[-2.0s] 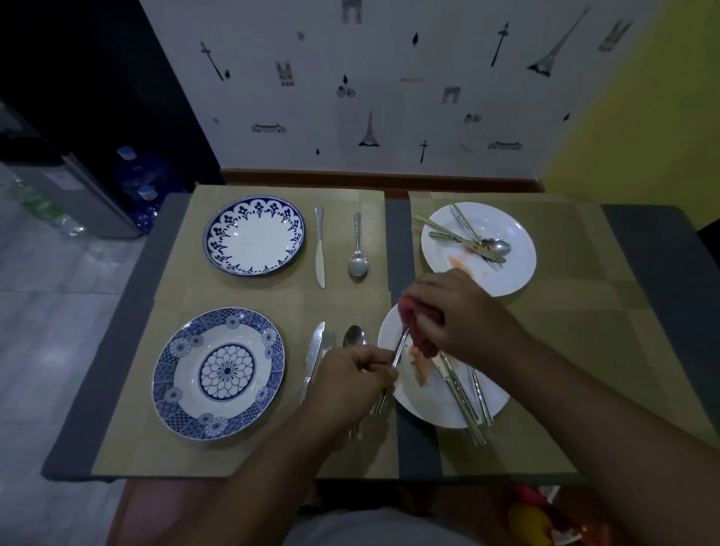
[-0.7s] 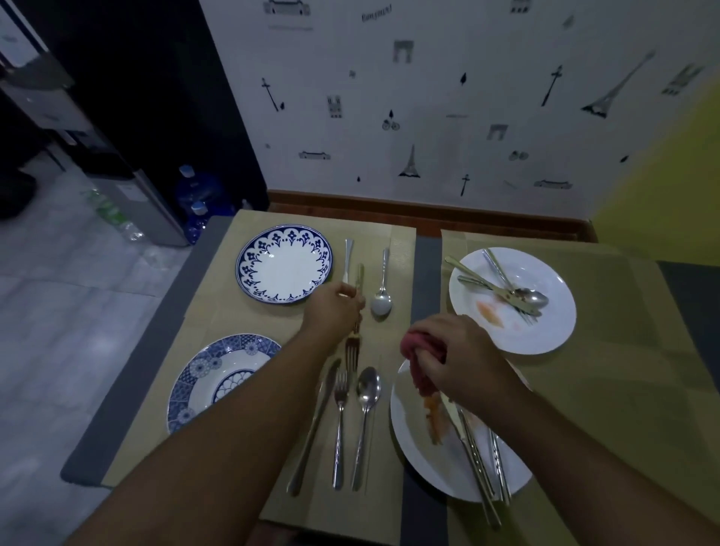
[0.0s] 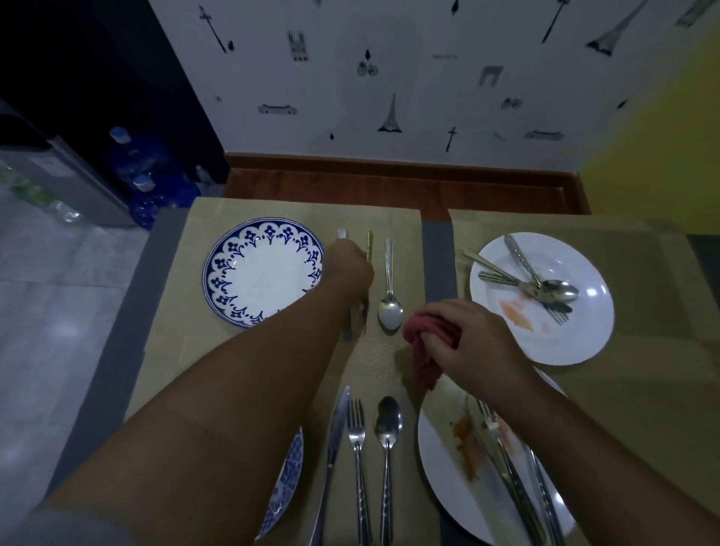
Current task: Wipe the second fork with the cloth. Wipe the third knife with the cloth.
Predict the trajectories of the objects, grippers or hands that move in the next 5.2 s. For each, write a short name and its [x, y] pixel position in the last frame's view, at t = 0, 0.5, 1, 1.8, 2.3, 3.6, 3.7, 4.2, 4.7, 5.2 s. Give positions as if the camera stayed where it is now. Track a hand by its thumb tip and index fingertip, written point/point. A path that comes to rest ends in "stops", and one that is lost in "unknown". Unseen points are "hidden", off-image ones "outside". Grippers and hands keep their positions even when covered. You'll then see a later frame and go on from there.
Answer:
red cloth: [425, 344] [449, 350] [472, 378] [469, 357] [458, 353] [604, 477] [588, 464] [544, 424] [583, 396] [569, 465]
silver table knife: [506, 473] [506, 473] [506, 473] [506, 473] [506, 473] [488, 472] [487, 468] [523, 471] [508, 468] [515, 464]
left hand: [361, 267]/[359, 259] [383, 268]/[380, 258] [366, 297]/[361, 297] [371, 326]/[370, 316] [371, 339]/[376, 321] [501, 490]/[509, 511] [500, 489]/[507, 512] [530, 491]/[541, 497] [532, 484]/[533, 491] [537, 496]/[555, 500]
right hand: [426, 335]/[413, 317] [456, 342]/[439, 328] [478, 370]/[464, 347] [472, 349]/[455, 335] [460, 341]/[447, 327] [602, 451]/[587, 417] [585, 472]/[574, 411] [560, 423]/[527, 399] [590, 395]/[567, 361] [577, 470]/[555, 428]

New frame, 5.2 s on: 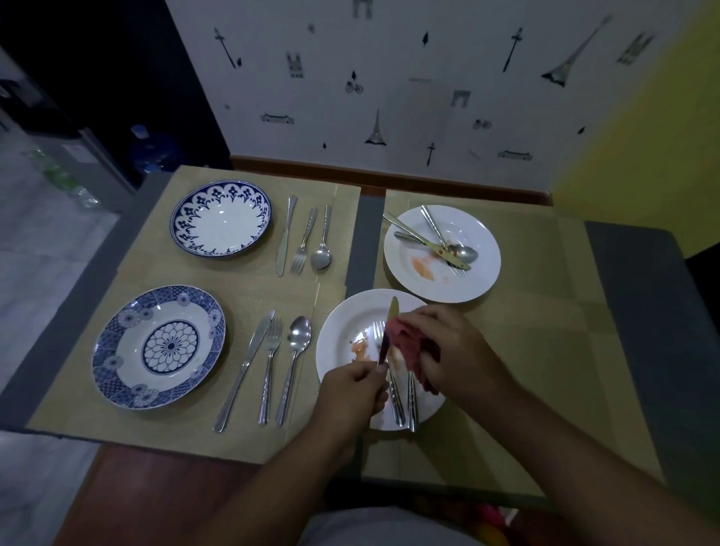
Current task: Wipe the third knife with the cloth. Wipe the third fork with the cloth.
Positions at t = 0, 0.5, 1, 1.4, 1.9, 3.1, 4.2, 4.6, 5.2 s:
red cloth: [407, 343] [387, 337] [371, 347] [371, 345] [380, 306] [580, 391] [560, 382] [496, 368] [408, 356]
silver table knife: [382, 358] [376, 374] [365, 375] [365, 367] [367, 368] [508, 389] [538, 410] stops
silver fork: [391, 383] [391, 383] [391, 383] [391, 383] [391, 383] [391, 383] [391, 383] [389, 365] [385, 373]
left hand: [382, 367]/[394, 370] [380, 378]/[388, 373] [369, 376]/[370, 383] [371, 367]/[370, 375] [367, 381]/[372, 368] [514, 396]/[529, 390] [542, 416]/[541, 386] [417, 367]/[405, 361] [392, 378]/[389, 371]
right hand: [414, 349]/[399, 316] [401, 340]/[379, 327] [386, 351]/[364, 343] [384, 350]/[364, 338] [396, 312]/[375, 297] [581, 389]/[568, 357] [561, 380]/[547, 355] [493, 368]/[479, 344] [418, 360]/[401, 330]

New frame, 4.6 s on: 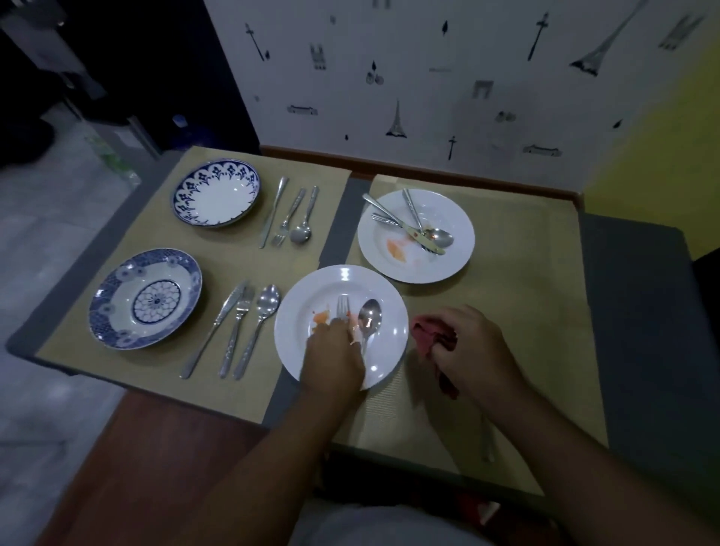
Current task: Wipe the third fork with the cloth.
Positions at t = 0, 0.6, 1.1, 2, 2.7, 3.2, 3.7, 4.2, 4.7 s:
red cloth: [431, 342] [344, 321] [324, 318] [354, 289] [341, 326] [355, 291] [385, 302] [483, 350] [530, 391]
silver fork: [342, 335] [334, 341] [329, 347] [328, 333] [345, 334] [344, 334] [354, 324] [466, 383] [514, 407]
left hand: [360, 336]/[351, 330] [333, 343]/[332, 337] [327, 349]/[332, 346] [317, 343]/[331, 329] [339, 349]/[346, 340] [333, 350]/[339, 344] [350, 333]/[358, 335] [465, 384]/[481, 383] [514, 417]/[531, 424]
right hand: [429, 342]/[417, 317] [354, 326]/[341, 296] [338, 321]/[325, 306] [363, 299]/[351, 266] [349, 331]/[336, 316] [368, 294]/[351, 284] [400, 305]/[385, 284] [496, 351]/[481, 332] [555, 394]/[532, 371]

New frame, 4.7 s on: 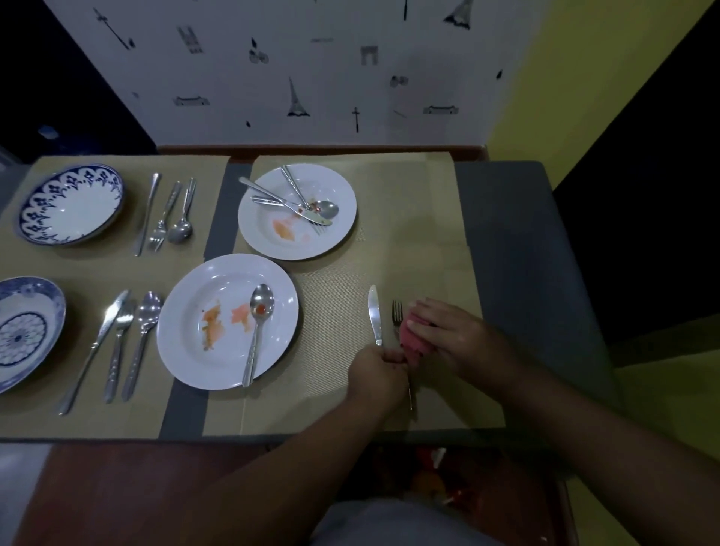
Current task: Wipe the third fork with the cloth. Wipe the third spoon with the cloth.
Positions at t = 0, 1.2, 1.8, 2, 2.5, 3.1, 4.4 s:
red cloth: [413, 338] [417, 332] [264, 326] [238, 326] [215, 310] [225, 306] [224, 286]
silver fork: [404, 356] [399, 336] stops
silver spoon: [255, 332] [255, 332] [253, 330] [257, 331] [228, 340] [230, 345] [223, 325]
left hand: [404, 365]/[416, 368] [383, 368]/[382, 330] [267, 340]/[255, 329] [253, 338]/[250, 327] [227, 354]/[232, 340] [227, 349]/[232, 337] [214, 327]/[221, 315]
right hand: [434, 335]/[412, 319] [420, 351]/[409, 335] [271, 344]/[261, 329] [243, 335]/[244, 336] [232, 308]/[221, 317] [237, 311]/[229, 317] [241, 291]/[223, 289]

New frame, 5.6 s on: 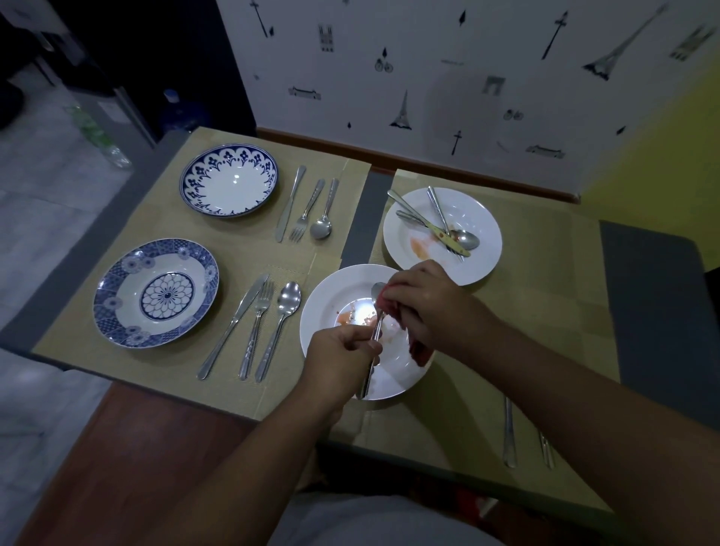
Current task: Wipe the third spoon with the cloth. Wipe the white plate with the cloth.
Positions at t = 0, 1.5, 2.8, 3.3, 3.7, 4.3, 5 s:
red cloth: [396, 313] [516, 351] [605, 399] [613, 405] [614, 408] [492, 343] [349, 331]
silver fork: [544, 441] [544, 441] [542, 407] [545, 405] [539, 402] stops
silver spoon: [375, 340] [468, 348] [570, 398] stops
left hand: [374, 344]/[382, 333] [463, 356]/[480, 354] [546, 434]/[536, 386] [559, 436]/[564, 383] [585, 435]/[588, 379] [487, 374]/[463, 331] [322, 324]/[324, 309]
right hand: [399, 306]/[386, 301] [509, 340]/[503, 324] [598, 397]/[595, 388] [604, 397]/[600, 390] [608, 403]/[605, 394] [487, 343]/[483, 337] [351, 355]/[341, 335]

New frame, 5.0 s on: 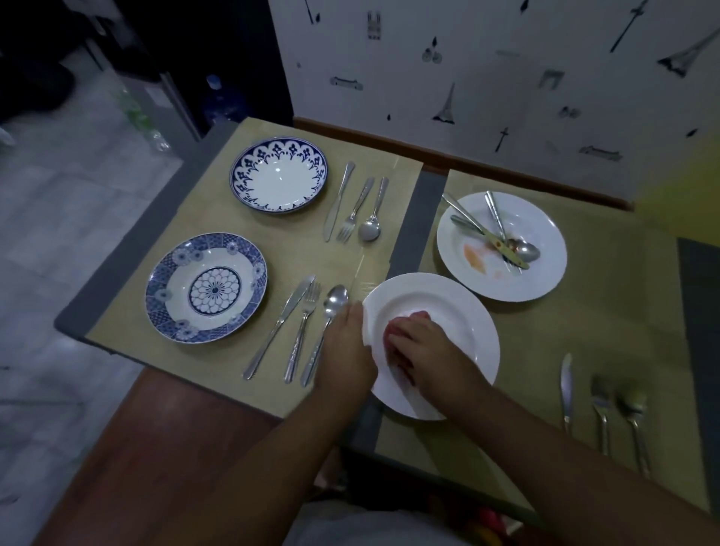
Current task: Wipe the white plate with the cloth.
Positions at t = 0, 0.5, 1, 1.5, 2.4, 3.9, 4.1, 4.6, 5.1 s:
red cloth: [398, 341] [401, 361] [433, 381] [462, 392] [459, 399] [485, 324] [471, 350] [465, 396] [520, 341]
large white plate: [430, 346] [436, 365] [467, 361] [508, 382] [505, 389] [521, 374] [516, 378] [517, 366] [515, 376]
left hand: [374, 333]/[375, 317] [367, 357]/[380, 347] [390, 348]/[408, 341] [423, 361]/[443, 352] [424, 356]/[443, 347] [428, 343]/[448, 334] [433, 337]/[448, 327] [432, 324]/[449, 315] [432, 336]/[452, 328]
right hand: [400, 367]/[389, 344] [399, 398]/[390, 366] [435, 400]/[428, 383] [471, 405]/[462, 404] [462, 407]/[448, 396] [485, 311]/[483, 281] [468, 341]/[461, 315] [468, 408]/[450, 394] [526, 344]/[516, 340]

